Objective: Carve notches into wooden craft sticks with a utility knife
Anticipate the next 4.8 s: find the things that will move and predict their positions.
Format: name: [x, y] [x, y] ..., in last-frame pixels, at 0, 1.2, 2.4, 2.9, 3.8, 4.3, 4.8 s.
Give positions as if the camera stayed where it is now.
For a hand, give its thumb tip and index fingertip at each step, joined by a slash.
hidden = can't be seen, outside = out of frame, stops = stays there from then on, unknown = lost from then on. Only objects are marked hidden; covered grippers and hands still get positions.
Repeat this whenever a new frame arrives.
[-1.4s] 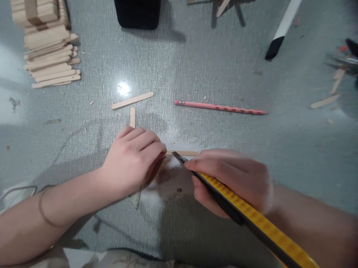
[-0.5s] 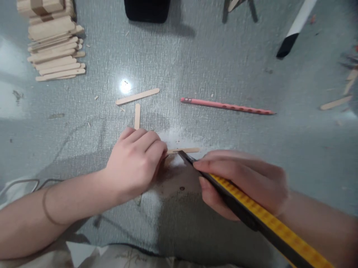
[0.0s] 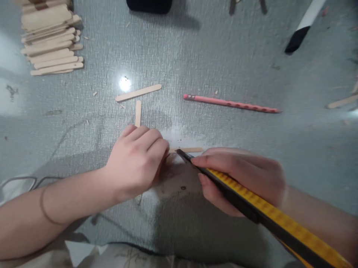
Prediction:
yellow utility knife: [255, 208] hidden hidden outside [351, 228] hidden hidden
pink pencil: [232, 104] [232, 104] [220, 74] [214, 58] [210, 84] [204, 93] [204, 93]
wooden craft stick: [178, 150] [191, 160] [357, 201] [311, 184] [259, 166] [248, 214] [173, 188]
left hand: [165, 150]/[164, 151] [169, 184]/[165, 188] [184, 94]/[184, 73] [160, 80]/[164, 86] [178, 98]/[175, 93] [228, 205]/[217, 195] [170, 191]/[163, 187]

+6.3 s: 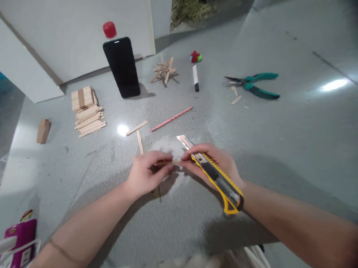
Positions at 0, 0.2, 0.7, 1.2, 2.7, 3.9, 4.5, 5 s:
yellow utility knife: [214, 176] [215, 176] [217, 175] [217, 175] [215, 174] [212, 182] [213, 168] [193, 160]
wooden craft stick: [176, 163] [177, 163] [177, 163] [177, 161] [176, 163] [173, 168] [177, 161] [139, 130]
left hand: [171, 164]/[173, 160] [170, 163]/[172, 159] [171, 166]/[172, 155] [171, 165]/[173, 162] [172, 166]/[169, 165] [165, 171]/[164, 170] [170, 168]/[177, 163] [136, 132]/[138, 127]
right hand: [181, 161]/[188, 157] [181, 163]/[187, 158] [183, 160]/[189, 156] [184, 159]/[189, 156] [182, 162]/[186, 158] [179, 168]/[182, 164] [183, 157]/[186, 153] [196, 145]/[185, 145]

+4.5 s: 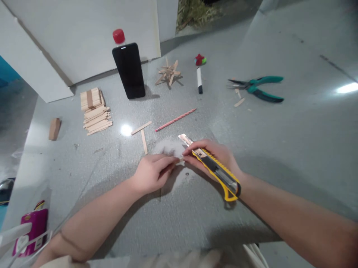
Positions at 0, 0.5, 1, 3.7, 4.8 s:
yellow utility knife: [213, 167] [193, 161] [182, 167] stops
wooden craft stick: [179, 160] [144, 130] hidden hidden [131, 125]
wooden craft stick: [141, 128] [141, 129] [141, 130] [130, 134] [131, 129]
left hand: [172, 166]/[179, 162] [141, 132]/[143, 127] unknown
right hand: [184, 156]/[187, 153] [198, 146]/[187, 145] [142, 132]/[140, 124] [143, 133]/[138, 136] [143, 130]/[140, 130]

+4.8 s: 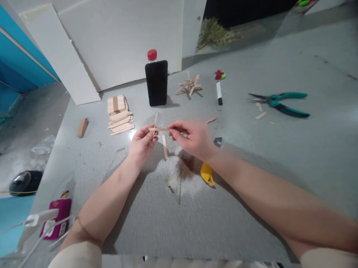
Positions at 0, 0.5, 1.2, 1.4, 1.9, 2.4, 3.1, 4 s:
wooden craft stick: [155, 127] [163, 130] [155, 128] [158, 136] [166, 138] [170, 141] [167, 144] [167, 144]
wooden craft stick: [161, 129] [158, 133] [172, 123] [179, 123] [191, 155] [188, 157] [186, 155] hidden
clear triangular ruler: [175, 185] [175, 185] [175, 185] [175, 185] [175, 185] [175, 185] hidden [178, 173]
left hand: [148, 125]/[152, 122] [163, 134]/[160, 129] [150, 126]/[152, 124] [155, 130]/[155, 128] [167, 138]/[166, 134] [174, 146]/[170, 139] [180, 189]/[175, 176] [181, 183]/[180, 168]
right hand: [171, 132]/[167, 131] [165, 134]/[166, 133] [177, 121]/[180, 121] [184, 123]/[184, 123] [197, 149]/[194, 154] [189, 151]/[184, 151] [185, 157]/[189, 149] [200, 159]/[196, 148]

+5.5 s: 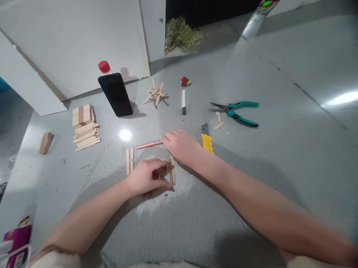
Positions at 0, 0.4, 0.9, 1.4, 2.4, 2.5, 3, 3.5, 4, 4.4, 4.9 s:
pink pencil: [158, 143] [196, 182] [195, 187] [195, 188] [190, 184] [189, 185] [189, 183] [190, 185] stops
left hand: [171, 188]/[172, 166] [175, 184]/[175, 165] [174, 187]/[169, 164] [173, 185]/[167, 165] [168, 180]/[169, 167] [169, 180]/[169, 167] [170, 179]/[169, 166] [173, 183]/[170, 166] [174, 184]/[169, 166] [174, 185]/[169, 167] [171, 181]/[169, 166]
right hand: [166, 143]/[166, 143] [183, 172]/[176, 171] [183, 180]/[175, 178] [183, 180]/[175, 177] [181, 178]/[173, 176] [181, 178]/[173, 177] [180, 179]/[173, 175] [178, 187]/[173, 177] [178, 185]/[174, 177] stops

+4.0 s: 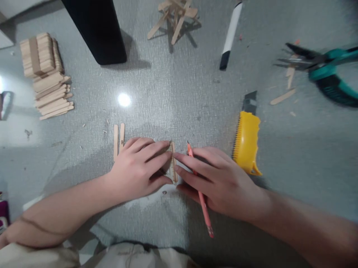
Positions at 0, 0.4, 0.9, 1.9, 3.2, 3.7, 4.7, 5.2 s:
pink pencil: [200, 190] [201, 190] [201, 191] [200, 190] [203, 189] [203, 189] [245, 184] [244, 193]
left hand: [175, 182]/[172, 155] [175, 183]/[171, 157] [171, 176]/[171, 155] [170, 175]/[172, 155] [171, 177]/[173, 156] [170, 176]/[173, 155] [175, 180]/[173, 155] [174, 178]/[171, 157]
right hand: [180, 182]/[176, 171] [182, 181]/[176, 172] [182, 179]/[176, 171] [181, 180]/[176, 171] [182, 179]/[176, 167] [183, 179]/[181, 174] [191, 164]/[196, 170] [190, 167]/[199, 176]

